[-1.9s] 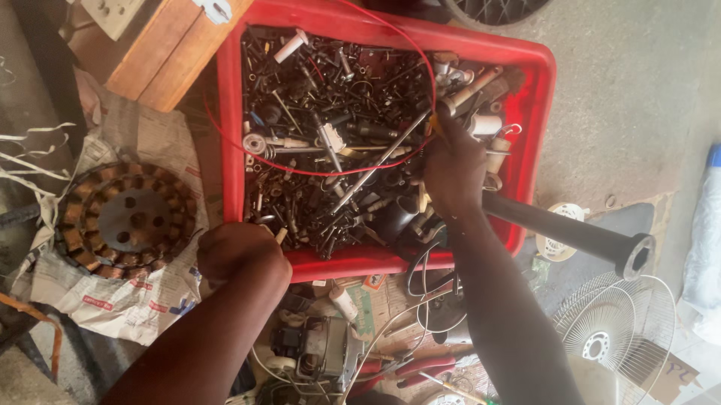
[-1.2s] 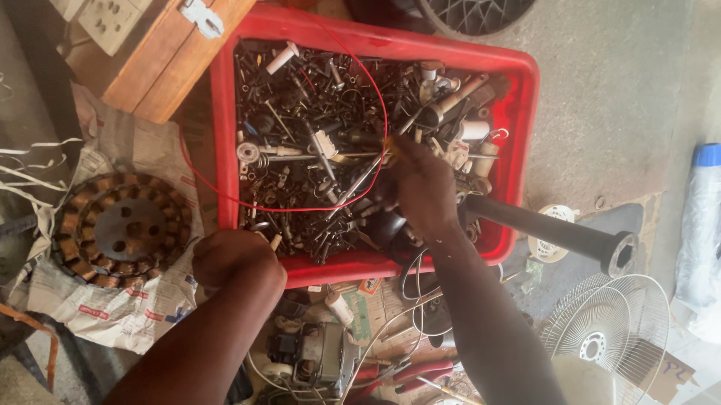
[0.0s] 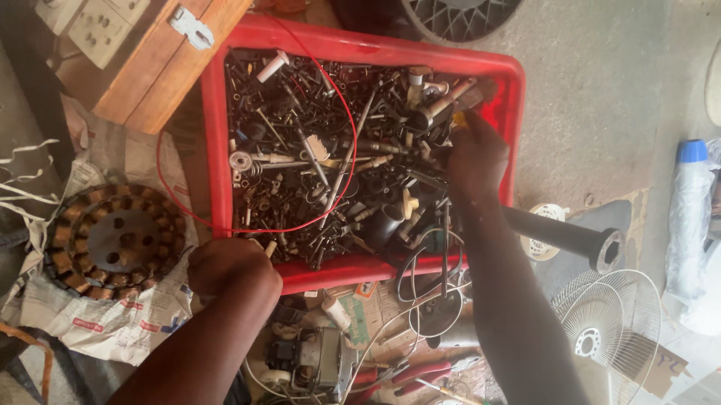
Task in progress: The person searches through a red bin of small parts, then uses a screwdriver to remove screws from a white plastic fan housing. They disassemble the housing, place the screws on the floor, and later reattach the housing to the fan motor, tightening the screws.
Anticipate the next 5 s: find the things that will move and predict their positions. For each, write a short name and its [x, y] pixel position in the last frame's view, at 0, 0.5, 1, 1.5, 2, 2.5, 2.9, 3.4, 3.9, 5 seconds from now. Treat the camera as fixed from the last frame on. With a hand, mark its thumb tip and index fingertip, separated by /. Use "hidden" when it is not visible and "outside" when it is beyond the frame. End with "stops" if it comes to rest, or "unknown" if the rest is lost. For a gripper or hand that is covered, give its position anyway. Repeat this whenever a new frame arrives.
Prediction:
small yellow-handled screwdriver: [458, 120] [455, 117] [410, 148] [368, 173] [443, 117] [389, 118] [383, 129] [366, 181] [373, 222] [367, 224]
cream plastic gear: hidden [336, 168] [336, 168] [336, 168] [336, 168] [336, 168] [343, 189] [326, 233] stops
left hand: [221, 254]/[213, 266] [219, 254]/[213, 266] [218, 254]/[211, 266] [218, 255]/[212, 267] [219, 254]/[213, 266] [219, 255]/[214, 267] [216, 257]/[210, 268] [216, 255]/[211, 266] [215, 253]/[211, 265] [208, 246]/[194, 253]
right hand: [457, 128]/[459, 105] [451, 127]/[449, 107] [425, 160]/[415, 149] [385, 192]/[375, 168] [438, 132]/[442, 109] [374, 120]/[383, 95] [368, 131]/[379, 133] [361, 182]/[373, 171] [366, 216]/[376, 196] [358, 219]/[374, 192]

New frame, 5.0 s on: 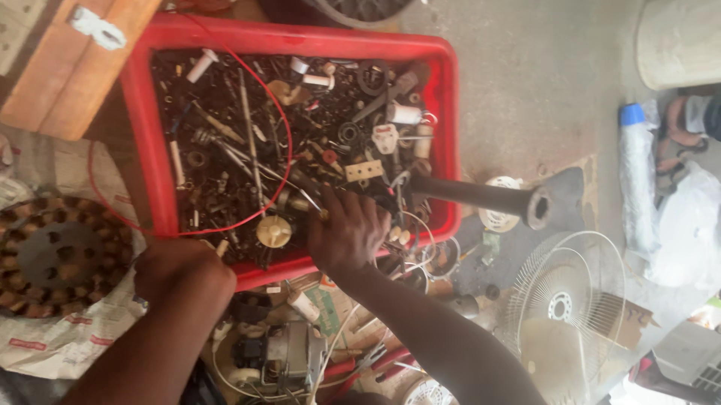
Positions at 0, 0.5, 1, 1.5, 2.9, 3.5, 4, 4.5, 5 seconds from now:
small yellow-handled screwdriver: [322, 214] [377, 311] [417, 326] [447, 338] hidden [502, 347] [446, 300] [391, 201] [362, 207]
metal shaft with black hub: hidden hidden hidden [394, 217] [394, 217] [394, 217] [394, 217] [385, 202] [377, 188]
black switch block with white buttons: [397, 235] [289, 157] stops
right hand: [313, 210]/[325, 181] [373, 299]/[376, 297] [423, 392]/[415, 382] [436, 353]/[428, 350] [380, 291]/[388, 289] [470, 341]/[472, 339] [418, 306]/[421, 293] [391, 202]/[384, 167] [354, 217]/[354, 189]

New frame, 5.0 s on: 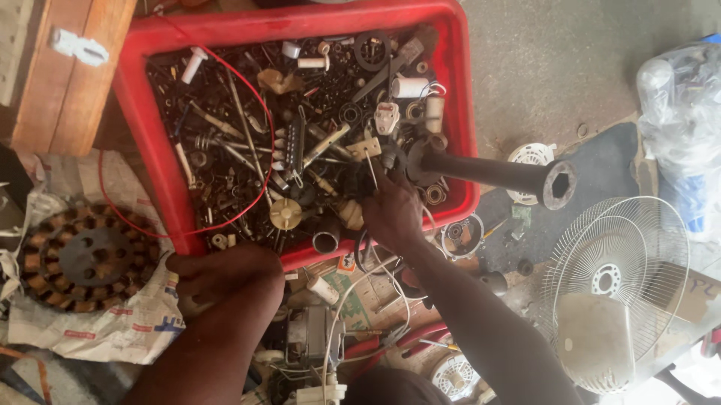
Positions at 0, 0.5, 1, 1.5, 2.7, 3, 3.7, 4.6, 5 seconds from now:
small yellow-handled screwdriver: [376, 189] [392, 176] [411, 162] [432, 145] outside outside outside outside outside
metal shaft with black hub: [390, 169] [219, 176] [219, 176] [219, 176] hidden hidden hidden hidden hidden
left hand: [227, 244]/[167, 262] [236, 238]/[171, 262] [214, 253]/[164, 265] [215, 243]/[180, 257] outside outside outside outside outside
right hand: [368, 200]/[367, 171] [290, 229]/[272, 218] [416, 119]/[416, 115] [403, 120]/[395, 114] outside outside outside outside/[497, 404] outside

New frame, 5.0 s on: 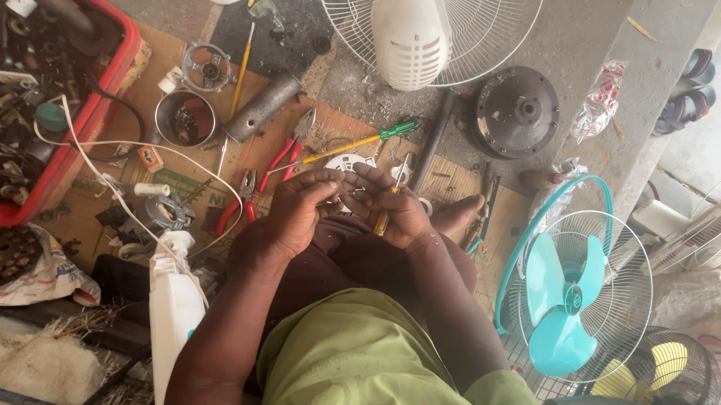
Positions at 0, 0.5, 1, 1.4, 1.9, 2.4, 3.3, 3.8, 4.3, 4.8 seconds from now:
small yellow-handled screwdriver: [391, 198] [417, 156] [388, 200] [391, 215] [408, 220] [383, 218] [402, 214] [390, 210] [389, 207] [367, 211]
left hand: [330, 185]/[336, 178] [287, 196]/[283, 184] [345, 217]/[350, 208] [358, 223]/[366, 222] [360, 217]/[365, 230] [343, 223]/[346, 224] [343, 211]/[346, 211] [328, 203]/[331, 203] [328, 201]/[333, 200] [325, 195]/[329, 194]
right hand: [372, 203]/[356, 167] [388, 152]/[384, 139] [359, 210]/[352, 205] [367, 213]/[366, 223] [378, 225]/[371, 215] [363, 210]/[362, 211] [376, 219]/[380, 214] [371, 219]/[369, 212] [358, 227]/[366, 213] [345, 229]/[357, 205]

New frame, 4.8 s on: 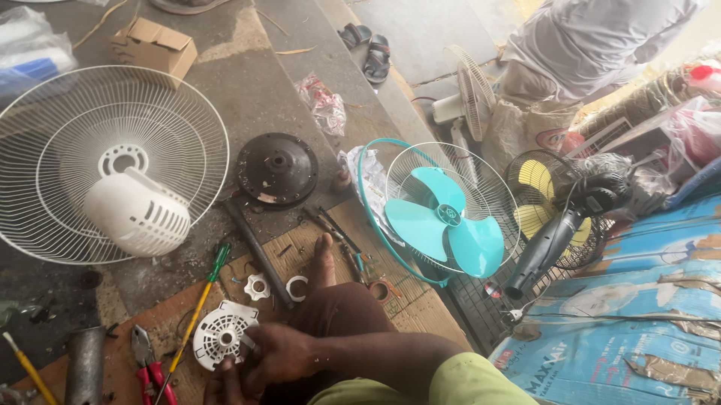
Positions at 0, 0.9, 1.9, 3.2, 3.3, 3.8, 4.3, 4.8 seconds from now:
small yellow-handled screwdriver: [252, 344] [248, 331] hidden [291, 285] [286, 283] [251, 305] [257, 290] [277, 312]
round white plastic fan housing plate: [225, 336] [225, 336] [225, 336] [239, 328] [241, 326] [236, 327] [224, 323] [148, 372]
left hand: [230, 361]/[235, 354] [233, 373]/[239, 364] [254, 348]/[264, 346] [224, 336]/[224, 332] [225, 338]/[225, 334] [219, 331]/[222, 326] [206, 336]/[207, 329] [158, 371]/[177, 341]
right hand: [249, 380]/[241, 350] [239, 370]/[238, 346] [262, 352]/[263, 351] [278, 304]/[276, 298] [272, 307]/[271, 300] [233, 331]/[226, 324] [238, 317]/[229, 309] [264, 306]/[257, 304]

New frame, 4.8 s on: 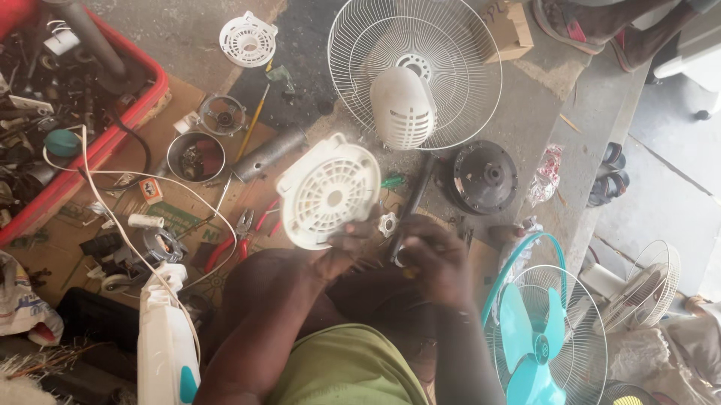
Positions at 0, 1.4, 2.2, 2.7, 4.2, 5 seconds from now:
round white plastic fan housing plate: [331, 195] [328, 209] [329, 208] [333, 203] [332, 221] [336, 247]
left hand: [336, 202]/[364, 200] [335, 176]/[361, 173] [319, 154]/[337, 151] [325, 158]/[340, 155] [349, 199]/[363, 198] [350, 211]/[363, 203]
right hand: [413, 244]/[410, 237] [355, 231]/[374, 189] [354, 242]/[361, 209] [351, 244]/[354, 216] [353, 248]/[356, 224] [366, 249]/[369, 224]

